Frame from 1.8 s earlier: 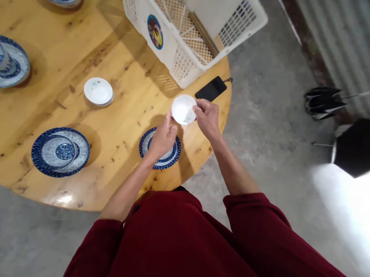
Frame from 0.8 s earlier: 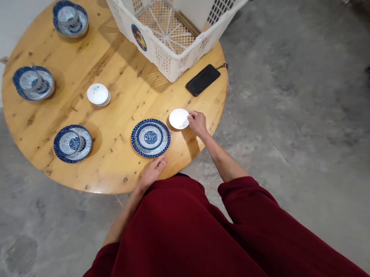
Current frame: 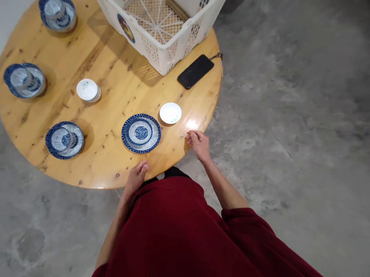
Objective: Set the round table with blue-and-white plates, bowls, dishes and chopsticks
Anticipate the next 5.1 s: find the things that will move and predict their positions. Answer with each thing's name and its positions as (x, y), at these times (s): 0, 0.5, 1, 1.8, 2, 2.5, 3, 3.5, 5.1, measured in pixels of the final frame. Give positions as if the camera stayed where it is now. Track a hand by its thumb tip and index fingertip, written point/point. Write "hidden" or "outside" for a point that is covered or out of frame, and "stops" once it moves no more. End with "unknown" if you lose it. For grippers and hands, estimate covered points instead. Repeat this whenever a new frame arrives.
left hand: (148, 166)/(150, 164) (144, 173)/(147, 170) (103, 190)/(111, 182) (96, 185)/(104, 179) (97, 182)/(104, 177) (99, 177)/(105, 173) (98, 177)/(105, 173) (99, 180)/(106, 176) (35, 176)/(52, 171)
right hand: (191, 133)/(188, 134) (190, 144)/(187, 143) (166, 168)/(166, 165) unknown

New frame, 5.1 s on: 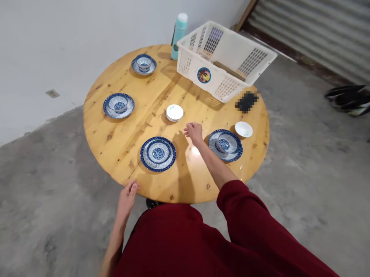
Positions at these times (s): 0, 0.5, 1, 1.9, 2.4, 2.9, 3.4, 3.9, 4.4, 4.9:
small white dish: (175, 112) (175, 112) (181, 124) (193, 150) (192, 151) (191, 151) stops
left hand: (137, 183)/(138, 181) (142, 171)/(142, 172) (136, 159)/(138, 160) (185, 173)/(186, 167) (181, 174)/(183, 169) (180, 174)/(182, 170) (175, 173)/(177, 169) (169, 178)/(170, 180) (163, 179)/(162, 180) (119, 183)/(124, 182)
right hand: (187, 125)/(185, 126) (179, 113)/(180, 116) unknown

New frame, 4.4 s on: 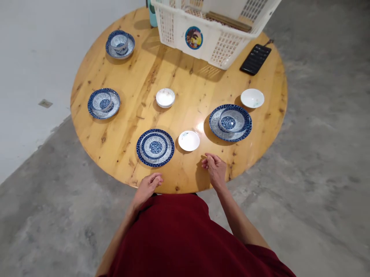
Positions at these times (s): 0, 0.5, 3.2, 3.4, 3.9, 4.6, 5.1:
small white dish: (165, 97) (165, 97) hidden (125, 132) (125, 130) stops
left hand: (161, 177)/(163, 177) (120, 188)/(126, 184) (89, 130)/(98, 133) (97, 132)/(106, 133) (105, 130)/(117, 127) stops
right hand: (207, 155)/(205, 155) (170, 167)/(170, 165) unknown

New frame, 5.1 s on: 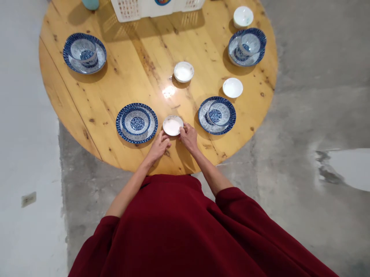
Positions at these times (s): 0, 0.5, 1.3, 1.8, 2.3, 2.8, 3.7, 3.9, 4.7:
small white dish: (184, 72) (184, 72) (184, 72) (181, 75) (155, 116) (99, 184) (74, 144) (72, 128) (100, 94)
left hand: (171, 140)/(167, 129) (170, 139)/(165, 130) (160, 149)/(160, 153) (157, 151)/(160, 154) (153, 154)/(156, 157) (93, 192)/(103, 189) (67, 150)/(73, 143) (65, 134)/(70, 127) (92, 96)/(94, 99)
right hand: (181, 127)/(178, 125) (180, 126)/(178, 124) (189, 97)/(187, 98) (185, 84)/(182, 84) (165, 119)/(163, 116) (115, 178)/(114, 176) (85, 147)/(88, 145) (82, 132)/(85, 132) (103, 101)/(108, 101)

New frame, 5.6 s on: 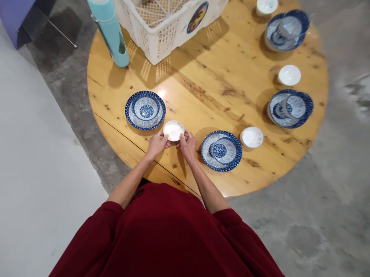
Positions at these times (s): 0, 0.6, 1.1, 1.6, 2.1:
left hand: (169, 136)/(167, 138) (169, 136)/(167, 139) (165, 142)/(163, 146) (167, 170)/(167, 170) (156, 174)/(157, 172)
right hand: (181, 135)/(181, 130) (182, 134)/(180, 131) (181, 139)/(180, 138) (190, 169)/(187, 166) (189, 170)/(186, 166)

